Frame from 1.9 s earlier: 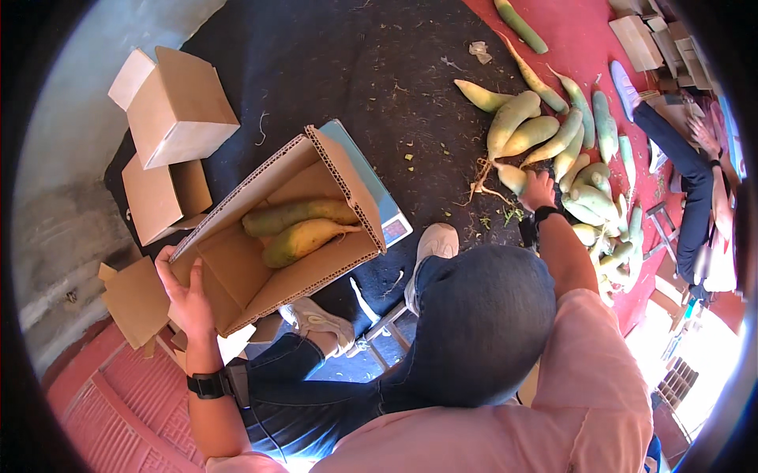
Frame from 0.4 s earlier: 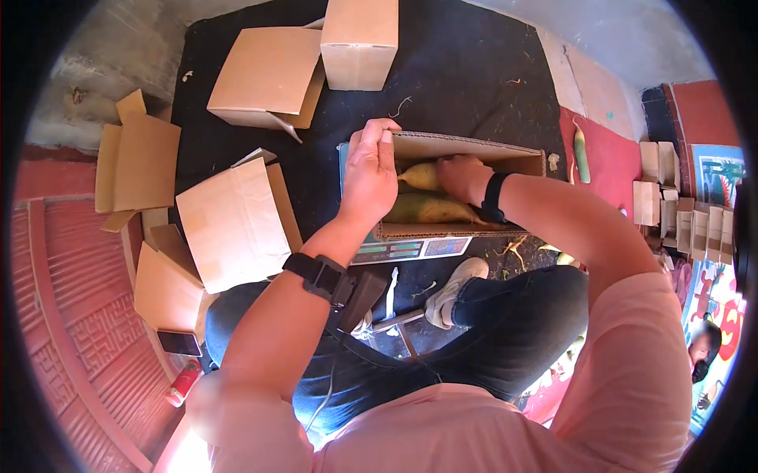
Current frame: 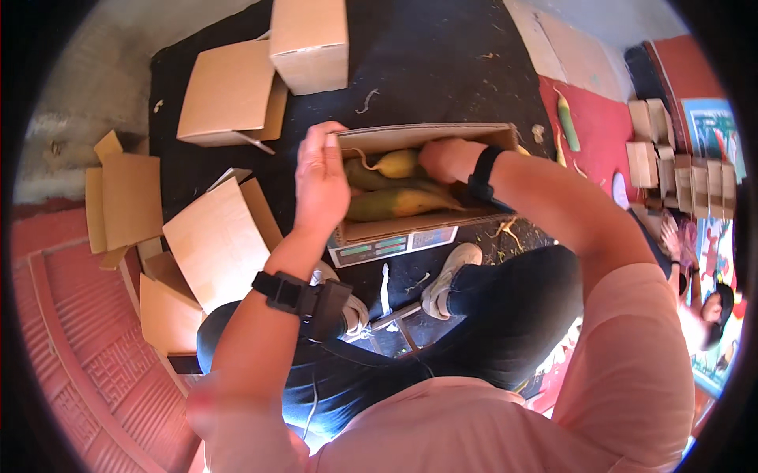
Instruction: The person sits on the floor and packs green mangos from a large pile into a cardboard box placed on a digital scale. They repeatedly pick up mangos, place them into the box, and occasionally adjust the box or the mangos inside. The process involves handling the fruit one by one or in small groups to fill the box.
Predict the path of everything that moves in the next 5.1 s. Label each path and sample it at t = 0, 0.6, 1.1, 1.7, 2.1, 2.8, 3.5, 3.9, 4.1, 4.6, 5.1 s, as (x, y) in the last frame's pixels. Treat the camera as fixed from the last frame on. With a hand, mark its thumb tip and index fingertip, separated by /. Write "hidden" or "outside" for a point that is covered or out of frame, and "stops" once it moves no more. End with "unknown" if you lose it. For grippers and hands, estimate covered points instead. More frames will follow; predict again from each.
open cardboard box: (424, 180) (416, 178) (409, 174) (409, 176) (420, 176) (418, 177) (410, 175) (399, 174) (402, 173) (420, 177) (422, 173)
thick green radish with yellow tip: (534, 185) (534, 185) (534, 185) (547, 182) (587, 146) (392, 184) (386, 181) stops
green radish with pale yellow end: hidden hidden hidden hidden hidden hidden hidden (562, 255) (569, 254) (599, 238) (613, 127)
left hand: (329, 137)/(338, 131) (309, 139)/(315, 135) (288, 141)/(289, 137) (303, 143)/(301, 142) (325, 134)/(326, 131) (337, 133)/(342, 129) (306, 131)/(309, 127) (277, 139)/(278, 132) (276, 140)/(275, 133) (313, 135)/(317, 131) (328, 130)/(332, 126)
right hand: (431, 174)/(433, 166) (552, 248)/(551, 245) (527, 208)/(538, 207) (557, 184)/(547, 180) (599, 183)/(596, 138) (413, 177)/(391, 166) (613, 216)/(614, 205) (562, 268)/(575, 253) (563, 256)/(560, 245) (618, 250)/(623, 236) (664, 163)/(674, 121)

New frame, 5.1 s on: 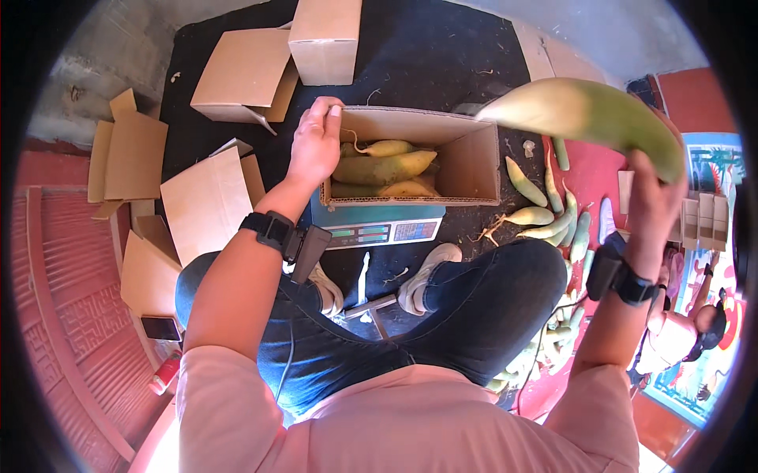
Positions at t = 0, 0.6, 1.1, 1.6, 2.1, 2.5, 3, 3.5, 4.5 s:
green radish with pale yellow end: (583, 116) (382, 188) (398, 187) (384, 149) (381, 143) (408, 147) stops
long pale green radish: hidden hidden hidden hidden hidden hidden hidden (523, 339) (605, 302)
left hand: (333, 108)/(336, 106) (336, 110)/(336, 106) (339, 108)/(340, 105) (339, 107)/(342, 101) (339, 104)/(339, 97) (303, 111)/(289, 92) (279, 140)/(273, 120) (293, 149)/(267, 133) (301, 162)/(283, 144)
right hand: (633, 147)/(644, 112) (406, 189)/(395, 173) (432, 197)/(403, 165) (418, 154)/(406, 135) (405, 143)/(398, 131) (595, 161)/(596, 144) (504, 355)/(502, 351) (502, 346)/(510, 353) (611, 323)/(599, 301)

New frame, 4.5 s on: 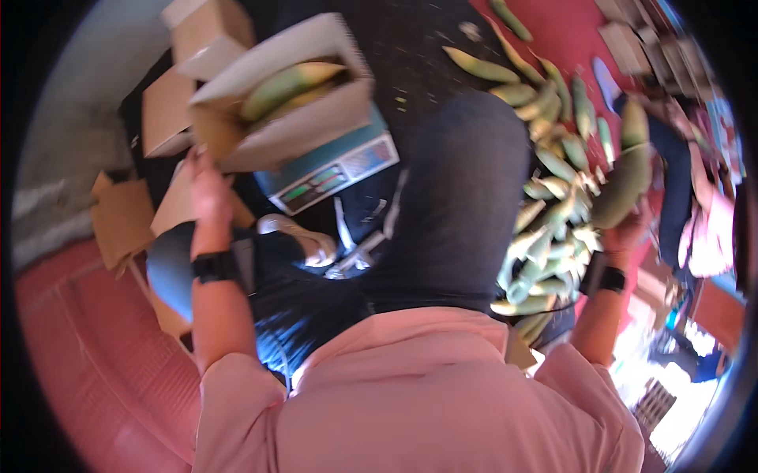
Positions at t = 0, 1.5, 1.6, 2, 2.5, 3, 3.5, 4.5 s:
green radish with pale yellow end: (288, 88) (288, 88) (288, 88) (288, 88) (288, 88) (288, 95) (296, 48) (508, 175)
long pale green radish: (625, 168) (558, 166) stops
left hand: (207, 150)/(197, 145) (199, 154)/(197, 155) (199, 155)/(197, 156) (201, 155)/(200, 154) (220, 138)/(200, 125) (254, 135)/(256, 132) (246, 138)/(247, 137) (224, 149)/(231, 146)
right hand: (640, 191)/(614, 166) (565, 141)/(563, 133) (560, 152)/(558, 143) (538, 189)/(535, 181) (345, 36)/(325, 25) (319, 99)/(321, 67) (300, 33)/(323, 34) (490, 187)/(505, 192)

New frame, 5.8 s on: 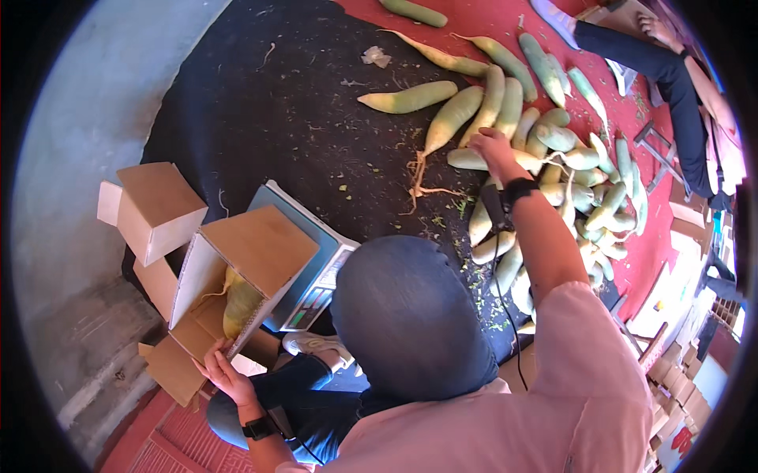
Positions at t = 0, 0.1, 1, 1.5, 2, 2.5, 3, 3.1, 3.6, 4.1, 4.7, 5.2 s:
open cardboard box: (237, 284) (240, 275) (214, 308) (229, 281) (239, 288) (239, 288) (239, 288) (239, 288) (238, 282) (243, 238) (546, 317) (541, 386)
plump green-yellow radish: (452, 117) (469, 117) (153, 230) (224, 277) (229, 254) stops
left hand: (217, 351)/(221, 341) (219, 349)/(224, 340) (211, 348)/(182, 341) (218, 329)/(203, 315) (203, 320)/(184, 311) (190, 324)/(174, 322) (189, 321)/(173, 321) (188, 320)/(173, 320) (224, 338)/(202, 334) (238, 317)/(232, 317) (446, 366)/(443, 358) (516, 387)/(517, 377)
right hand: (475, 134)/(480, 132) (446, 125)/(472, 131) (214, 300)/(156, 189) (238, 277)/(213, 256) (192, 291)/(179, 276) (283, 152)/(247, 120) (316, 235)/(273, 199) (293, 268)/(251, 234) (207, 285)/(176, 278) (210, 205)/(205, 197) (605, 342)/(613, 329) (547, 404)/(551, 399)

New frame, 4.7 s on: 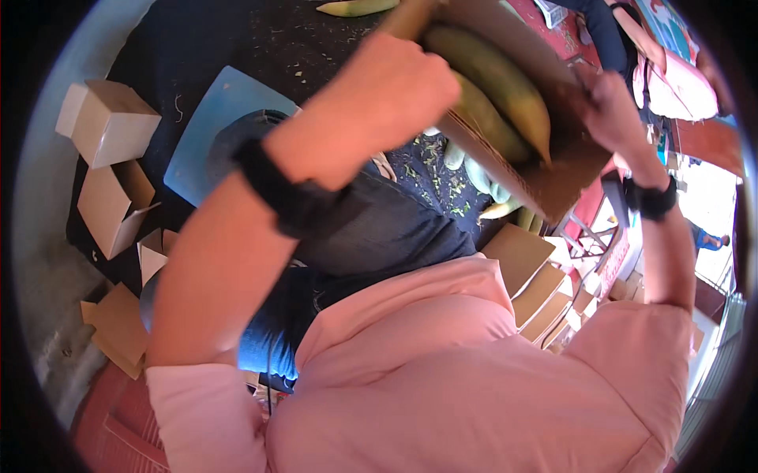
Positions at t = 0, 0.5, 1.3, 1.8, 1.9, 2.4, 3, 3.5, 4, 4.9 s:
open cardboard box: (503, 101) (522, 248) (502, 242) (508, 238) (506, 238) hidden hidden hidden hidden hidden
open cardboard box: (156, 254) (156, 254) (156, 254) (156, 254) (156, 254) (156, 254) (156, 254) (156, 254) (138, 373) (96, 166)
left hand: (427, 103)/(421, 102) (502, 203)/(497, 200) (383, 99)/(396, 88) (376, 98)/(383, 89) (370, 96)/(379, 87) (181, 202)/(182, 174) (152, 361)/(140, 348) (238, 302)/(227, 305) (197, 283)/(175, 283) (49, 226)/(35, 193)
right hand: (562, 87)/(563, 82) (534, 271)/(536, 267) (508, 287)/(515, 288) (506, 295)/(513, 299) (513, 284)/(521, 286) (436, 211)/(434, 204) (457, 190)/(455, 183) (476, 162)/(473, 155) (490, 171)/(487, 164) (183, 75)/(153, 81)

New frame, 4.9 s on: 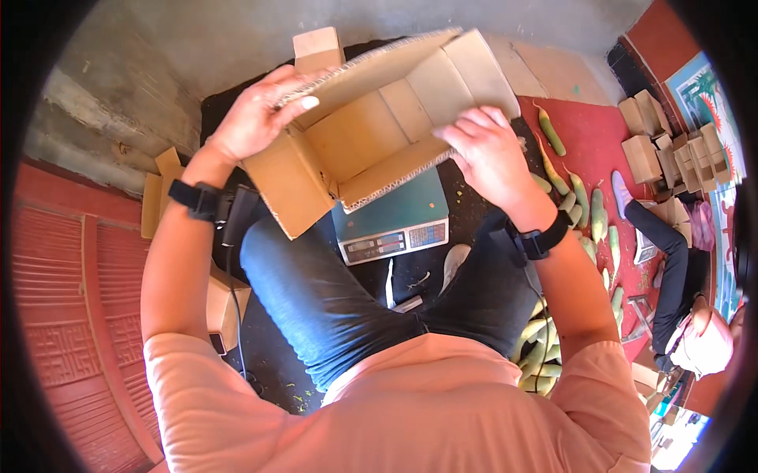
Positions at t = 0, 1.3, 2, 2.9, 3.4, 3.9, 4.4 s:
open cardboard box: (373, 130) (402, 180) (414, 166) (377, 180) (363, 177) (366, 167) (414, 169)
green radish with pale yellow end: (531, 270) (531, 270) (537, 274) (518, 118) (390, 212) stops
left hand: (310, 103)/(324, 74) (368, 211)/(359, 196) (378, 211)/(373, 201) (382, 226)/(380, 222) (392, 225)/(389, 222) (383, 220)/(381, 218) (374, 216)/(365, 212)
right hand: (457, 155)/(447, 140) (570, 292)/(571, 291) (517, 271)/(530, 281) (523, 147)/(508, 113) (405, 219)/(392, 202) (390, 208)/(375, 194) (583, 238)/(582, 235)

